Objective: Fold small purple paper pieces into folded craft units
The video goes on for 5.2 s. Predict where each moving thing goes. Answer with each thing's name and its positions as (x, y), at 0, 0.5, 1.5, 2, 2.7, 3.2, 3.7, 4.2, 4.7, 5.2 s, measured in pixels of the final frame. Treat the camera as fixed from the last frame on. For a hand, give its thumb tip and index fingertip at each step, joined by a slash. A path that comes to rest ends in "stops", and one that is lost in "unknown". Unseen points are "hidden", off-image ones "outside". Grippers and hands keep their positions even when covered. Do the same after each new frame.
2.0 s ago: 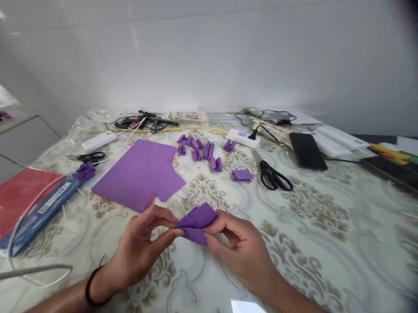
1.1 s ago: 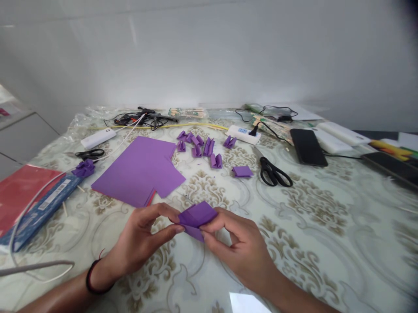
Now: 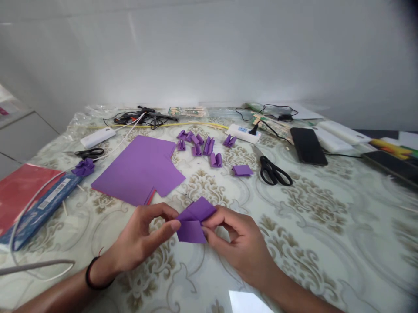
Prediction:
folded purple paper piece: (195, 220) (194, 220) (195, 216) (195, 216) (198, 211) (197, 210) (199, 212) (196, 217) (199, 228) (198, 228)
left hand: (178, 218)/(178, 226) (179, 219)/(176, 235) (180, 217)/(178, 224) (181, 224)/(179, 231) (180, 216)/(178, 222) (179, 217)/(175, 224) (186, 227)/(183, 236) (182, 230)/(174, 242) (191, 241)/(186, 246) (188, 235)/(182, 244)
right hand: (202, 226)/(208, 237) (202, 226)/(208, 237) (203, 222)/(203, 233) (203, 224)/(202, 231) (203, 221)/(203, 227) (200, 219)/(201, 197) (193, 229)/(197, 235) (209, 224)/(195, 198) (193, 231)/(198, 228) (192, 232)/(195, 226)

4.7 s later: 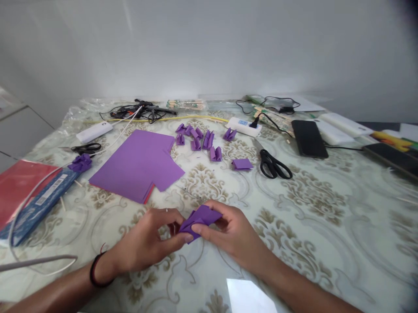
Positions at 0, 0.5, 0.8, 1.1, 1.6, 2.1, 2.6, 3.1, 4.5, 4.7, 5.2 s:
folded purple paper piece: (198, 222) (197, 221) (195, 215) (191, 222) (185, 217) (189, 226) (187, 227) (184, 221) stops
left hand: (190, 234)/(185, 239) (188, 228)/(181, 237) (186, 225)/(179, 236) (189, 234)/(191, 240) (187, 224)/(187, 235) (192, 234)/(193, 244) (191, 229)/(189, 233) (185, 222)/(188, 226) unknown
right hand: (192, 224)/(197, 222) (191, 226)/(194, 220) (191, 225)/(191, 218) (190, 225)/(198, 236) (200, 219)/(197, 232) (191, 226)/(201, 237) (193, 221)/(205, 241) (197, 218)/(196, 232) (188, 223)/(194, 230) (189, 224)/(194, 232) (186, 232)/(195, 235)

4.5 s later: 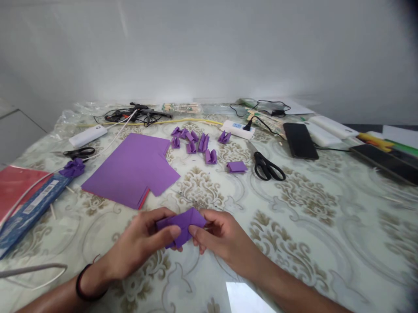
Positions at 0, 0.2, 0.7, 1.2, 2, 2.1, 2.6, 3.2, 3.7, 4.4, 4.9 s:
folded purple paper piece: (182, 226) (181, 225) (182, 227) (184, 220) (183, 221) (183, 221) (184, 227) (180, 227) (180, 213) (179, 230) (184, 230)
right hand: (182, 230)/(189, 236) (183, 231)/(189, 238) (180, 239)/(190, 241) (184, 227)/(187, 233) (185, 227)/(188, 236) (184, 227)/(188, 234) (188, 224)/(198, 238) (192, 220)/(198, 235) (197, 212)/(201, 228) (190, 227)/(193, 237) (194, 229)/(196, 239)

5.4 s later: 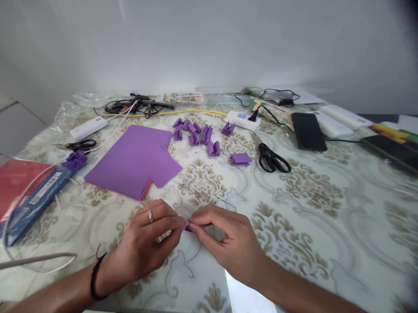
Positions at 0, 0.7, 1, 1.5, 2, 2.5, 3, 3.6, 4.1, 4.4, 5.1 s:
folded purple paper piece: (187, 227) (186, 229) (186, 228) (169, 230) (180, 220) (182, 220) (184, 213) (179, 214) (184, 210) (184, 212) (183, 207)
left hand: (180, 224)/(187, 229) (179, 223)/(184, 228) (179, 223)/(186, 229) (181, 225)/(185, 233) (185, 223)/(185, 211) (183, 220)/(181, 203) (188, 222)/(186, 236) (184, 222)/(177, 233) (184, 217)/(179, 231) (184, 223)/(177, 232) (181, 217)/(177, 224)
right hand: (192, 222)/(191, 232) (190, 224)/(185, 231) (191, 224)/(184, 231) (193, 226)/(188, 235) (196, 216)/(195, 222) (192, 211)/(196, 222) (198, 204)/(201, 217) (185, 223)/(198, 234) (193, 214)/(208, 228) (185, 225)/(197, 229) (190, 218)/(203, 225)

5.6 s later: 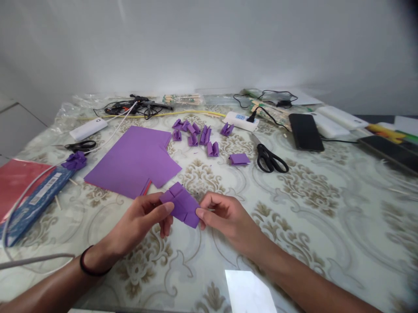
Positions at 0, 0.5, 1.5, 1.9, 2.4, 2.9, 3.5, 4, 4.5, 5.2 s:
folded purple paper piece: (182, 205) (187, 204) (183, 211) (185, 209) (183, 216) (182, 211) (183, 210) (182, 208) (181, 203) (180, 202)
left hand: (174, 203)/(171, 222) (176, 207)/(170, 219) (174, 212)/(176, 214) (175, 216)/(181, 213) (174, 216)/(182, 217) (171, 211)/(177, 214) (173, 212)/(175, 215) (173, 211)/(177, 213) (178, 211)/(178, 212) (178, 211)/(169, 198)
right hand: (192, 210)/(203, 218) (189, 213)/(202, 221) (194, 216)/(204, 227) (195, 216)/(204, 227) (192, 219)/(199, 229) (195, 214)/(204, 227) (195, 213)/(205, 226) (195, 213)/(205, 226) (199, 208)/(202, 223) (201, 214)/(206, 223)

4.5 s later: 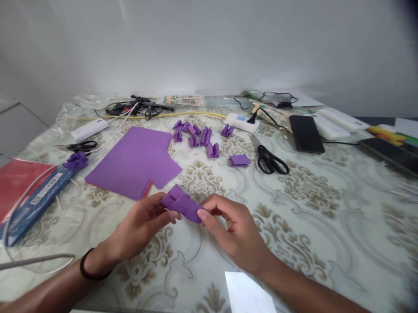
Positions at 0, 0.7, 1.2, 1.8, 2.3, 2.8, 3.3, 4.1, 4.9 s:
folded purple paper piece: (182, 204) (181, 203) (181, 215) (173, 208) (180, 214) (181, 214) (189, 209) (186, 215) (171, 210)
left hand: (179, 211)/(179, 213) (178, 212)/(170, 198) (182, 222)/(179, 206) (175, 213)/(161, 201) (181, 222)/(174, 205) (183, 223)/(174, 207) (176, 214)/(164, 204) (187, 228)/(191, 226) (178, 220)/(179, 223)
right hand: (200, 209)/(203, 224) (202, 215)/(207, 225) (190, 224)/(197, 234) (200, 216)/(203, 220) (187, 225)/(192, 232) (190, 225)/(200, 234) (195, 219)/(208, 227) (193, 228)/(199, 234) (201, 224)/(209, 228)

